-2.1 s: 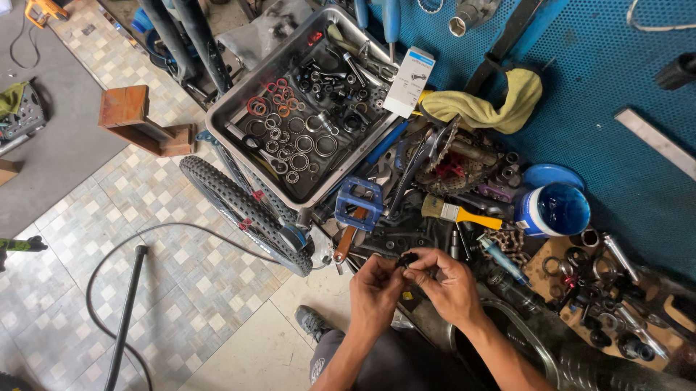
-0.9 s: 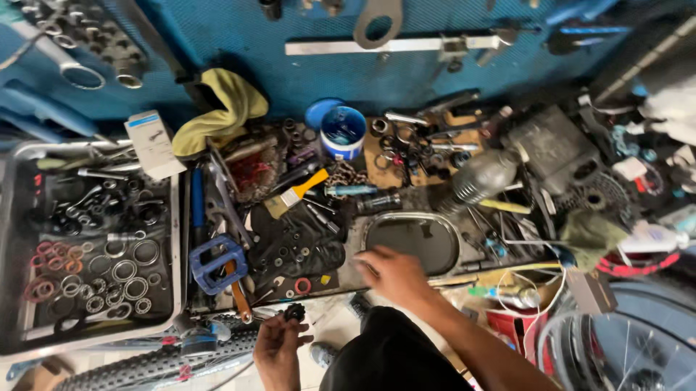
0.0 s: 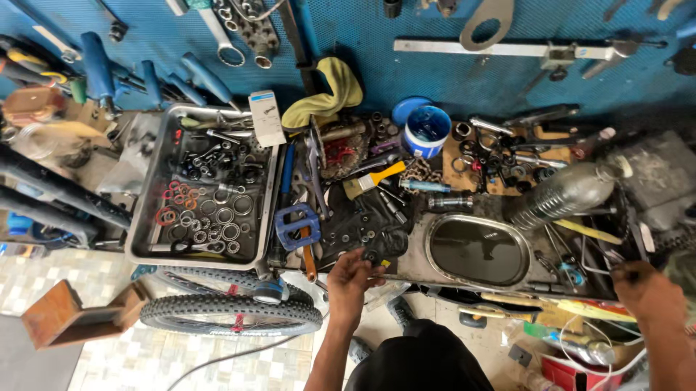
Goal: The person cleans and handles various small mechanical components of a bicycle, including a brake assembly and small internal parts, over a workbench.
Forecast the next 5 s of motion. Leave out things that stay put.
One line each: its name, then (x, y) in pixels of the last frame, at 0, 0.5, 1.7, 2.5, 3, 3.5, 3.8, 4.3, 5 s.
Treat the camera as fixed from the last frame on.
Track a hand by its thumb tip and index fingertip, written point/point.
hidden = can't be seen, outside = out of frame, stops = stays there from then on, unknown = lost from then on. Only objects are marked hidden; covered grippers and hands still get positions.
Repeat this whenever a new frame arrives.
black toothed derailleur pulley wheel: (370, 257) (370, 238) (369, 237) (384, 246) (349, 244) (347, 237) (342, 241) (344, 238) (353, 263)
long thin steel hex key: hidden hidden (383, 229) (387, 206) (389, 192) (369, 196) (366, 200) (350, 206) (350, 206)
left hand: (366, 265)/(365, 251) (368, 245)/(368, 234) (370, 239)/(367, 234) (393, 244)/(386, 237) (353, 243)/(347, 238) (347, 248)/(339, 234) (340, 253)/(336, 251) (339, 251)/(341, 252) (349, 274)/(348, 274)
right hand: (617, 272)/(629, 268) (611, 251)/(613, 246) (410, 253)/(397, 237) (405, 246)/(400, 237) (413, 211)/(408, 199) (390, 205)/(385, 196) (385, 207)/(381, 198) (370, 209)/(358, 200) (376, 220)/(366, 222)

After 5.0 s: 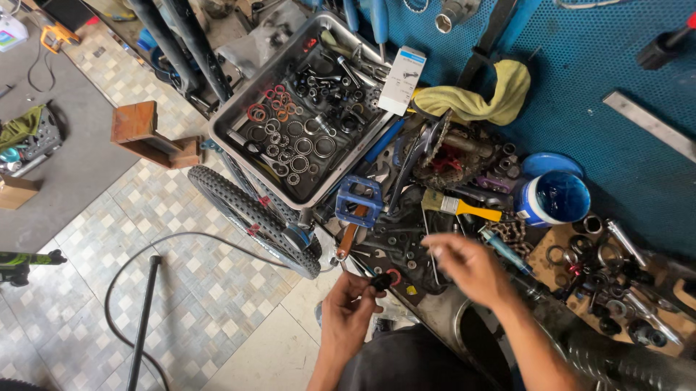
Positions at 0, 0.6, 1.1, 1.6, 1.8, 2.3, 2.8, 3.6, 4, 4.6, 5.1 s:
black toothed derailleur pulley wheel: (382, 281) (372, 284) (392, 268) (404, 273) (400, 275) (365, 262) (375, 261) hidden hidden hidden hidden
yellow and grey cleaning cloth: (482, 101) (482, 101) (482, 101) (482, 101) (482, 101) (479, 96) (555, 142) (422, 263) (414, 261) (409, 277) (404, 280)
small metal bushing: hidden hidden hidden (419, 264) (415, 263) (394, 245) (409, 242) (403, 242) (394, 243) (400, 253) (394, 259)
left hand: (370, 289)/(370, 288) (362, 285)/(359, 271) (385, 267)/(390, 251) (419, 270)/(418, 265) (416, 273)/(416, 268) (395, 255)/(390, 241) (408, 247)/(403, 233) (404, 256)/(401, 245) (396, 256)/(392, 249) (395, 269)/(397, 253) (392, 269)/(393, 256)
right hand: (432, 258)/(421, 251) (421, 255)/(421, 248) (447, 261)/(433, 255) (437, 270)/(428, 260) (428, 275)/(420, 259) (512, 97)/(532, 89) (632, 119)/(608, 106) (408, 244)/(405, 236) (402, 248)/(397, 238) (412, 251)/(402, 251) (407, 257)/(399, 261)

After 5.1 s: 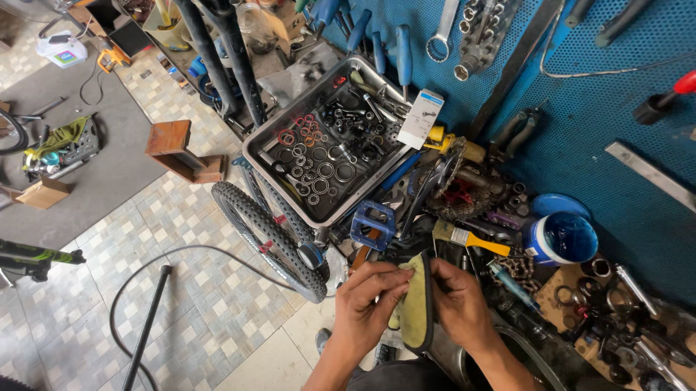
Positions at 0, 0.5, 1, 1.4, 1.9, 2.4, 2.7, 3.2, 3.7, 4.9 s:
right hand: (420, 279)/(412, 283) (425, 288)/(413, 272) (417, 285)/(406, 277) (413, 288)/(406, 277) (417, 282)/(406, 273) (416, 285)/(405, 271) (417, 281)/(407, 275) (424, 279)/(410, 271) (424, 277)/(410, 267) (424, 285)/(417, 278)

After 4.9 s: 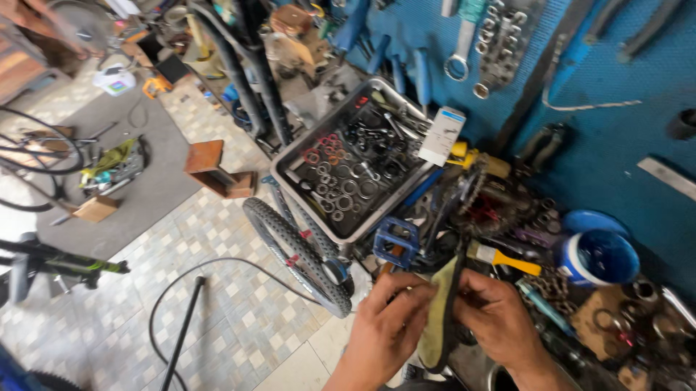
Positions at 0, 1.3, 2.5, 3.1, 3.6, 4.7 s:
yellow and grey cleaning cloth: (440, 310) (430, 317) (542, 212) stops
small metal bushing: hidden hidden (422, 291) (427, 283) (419, 271) (434, 289)
left hand: (424, 308)/(430, 291) (421, 308)/(425, 294) (425, 293)/(425, 286) (422, 282)/(429, 281) (414, 273)/(421, 268) (431, 294)/(435, 286)
right hand: (444, 300)/(437, 293) (437, 296)/(431, 303) (516, 242)/(525, 225) (579, 285)/(592, 273) (574, 278)/(597, 263) (468, 311)/(444, 292)

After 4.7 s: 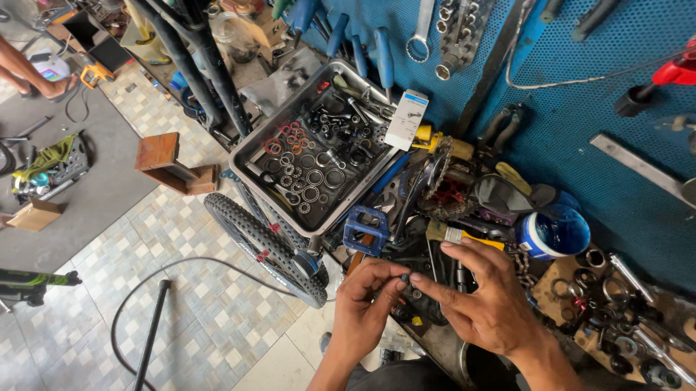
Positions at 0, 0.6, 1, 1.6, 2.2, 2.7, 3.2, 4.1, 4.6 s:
black toothed derailleur pulley wheel: hidden hidden hidden hidden (407, 300) (418, 280) stops
small metal bushing: (405, 278) (411, 280) (406, 273) (431, 280) (458, 268) (422, 285) stops
left hand: (402, 283)/(405, 275) (407, 289)/(407, 275) (401, 285)/(402, 275) (406, 296)/(402, 285) (407, 306)/(400, 297) (412, 287)/(409, 279) (413, 293)/(407, 286) (412, 296)/(405, 287) (411, 299)/(404, 292)
right hand: (438, 297)/(414, 281) (447, 280)/(417, 275) (430, 300)/(411, 275) (430, 289)/(431, 276) (460, 275)/(461, 260) (427, 291)/(430, 277) stops

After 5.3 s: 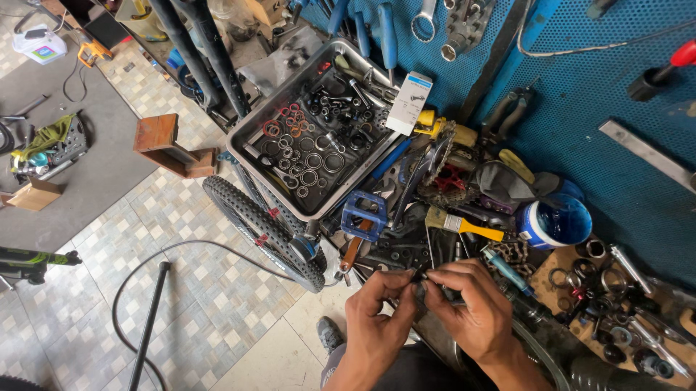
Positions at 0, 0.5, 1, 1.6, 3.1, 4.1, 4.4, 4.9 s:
black toothed derailleur pulley wheel: (419, 275) (422, 278) (423, 285) (430, 286) (408, 262) (378, 267) stops
left hand: (413, 288)/(406, 281) (415, 292)/(407, 286) (413, 290)/(408, 285) (417, 298)/(410, 287) (396, 275)/(392, 273) (370, 273)/(369, 274) stops
right hand: (427, 283)/(434, 272) (430, 285)/(440, 276) (430, 292)/(441, 281) (433, 303)/(429, 284) (421, 273)/(414, 257) (408, 271)/(409, 262) (397, 282)/(392, 270) (393, 286)/(383, 266)

